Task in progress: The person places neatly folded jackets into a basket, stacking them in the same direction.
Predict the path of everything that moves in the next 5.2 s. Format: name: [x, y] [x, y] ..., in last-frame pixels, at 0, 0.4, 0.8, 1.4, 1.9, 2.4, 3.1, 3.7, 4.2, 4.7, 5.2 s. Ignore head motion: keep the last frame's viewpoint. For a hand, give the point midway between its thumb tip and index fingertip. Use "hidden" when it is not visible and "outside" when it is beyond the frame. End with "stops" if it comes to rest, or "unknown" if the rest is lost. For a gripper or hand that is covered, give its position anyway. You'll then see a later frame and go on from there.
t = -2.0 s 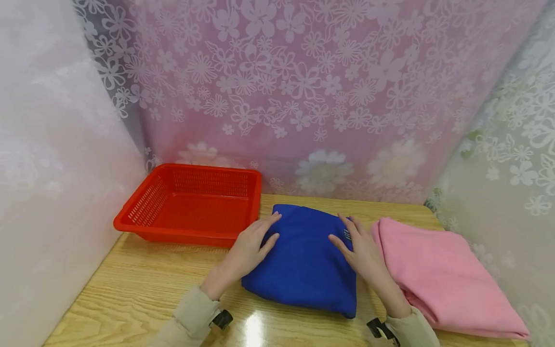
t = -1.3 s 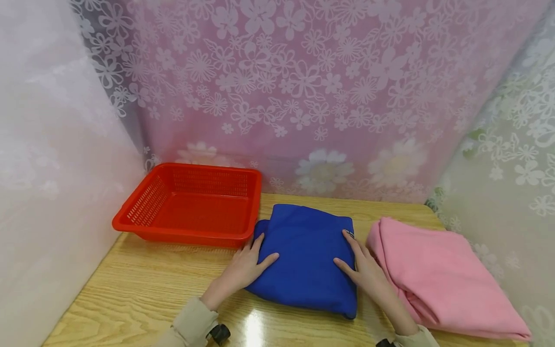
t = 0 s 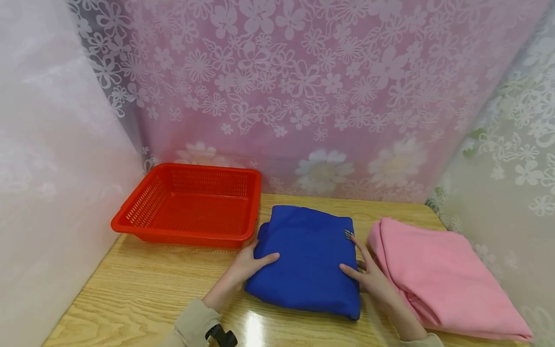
folded blue jacket: [307, 258] [308, 258] [315, 261] [330, 249] [316, 225] [257, 195] [197, 187] [193, 196] [193, 198] [197, 198] [200, 199]
left hand: [274, 245] [278, 247] [284, 247] [298, 231] [283, 206] [223, 178] [165, 171] [166, 185] unknown
right hand: [351, 249] [353, 251] [360, 251] [382, 240] [370, 218] [313, 187] [246, 181] [238, 191] [225, 200] [215, 221] [217, 227]

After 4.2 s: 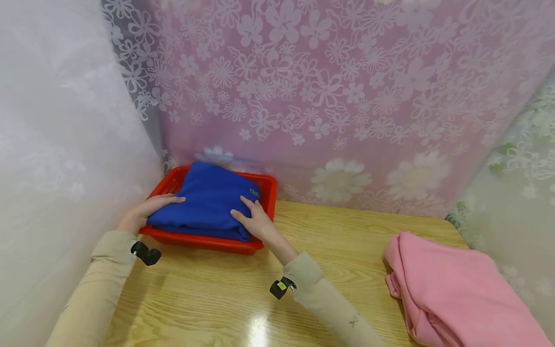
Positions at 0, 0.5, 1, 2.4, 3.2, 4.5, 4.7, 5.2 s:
folded pink jacket: [464, 297] [464, 297] [464, 297] [464, 297] [461, 295] [416, 283] [407, 281] [386, 275]
right hand: [242, 205] [232, 226] [234, 232] [453, 251] [502, 291] [451, 278] [442, 275] [420, 268]

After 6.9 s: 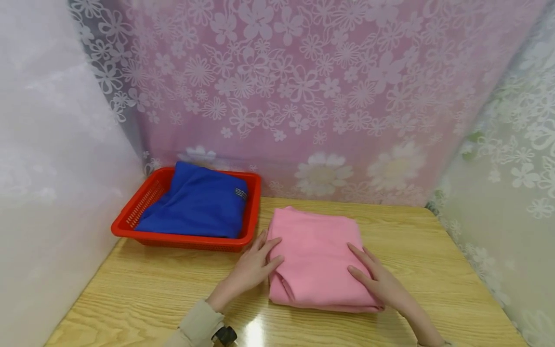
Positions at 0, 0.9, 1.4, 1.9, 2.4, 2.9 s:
folded pink jacket: [320, 258] [320, 258] [325, 254] [334, 244] [312, 219] [239, 186]
left hand: [289, 248] [286, 244] [291, 236] [295, 223] [272, 197] [209, 165]
right hand: [355, 255] [363, 254] [371, 248] [383, 239] [363, 212] [296, 179]

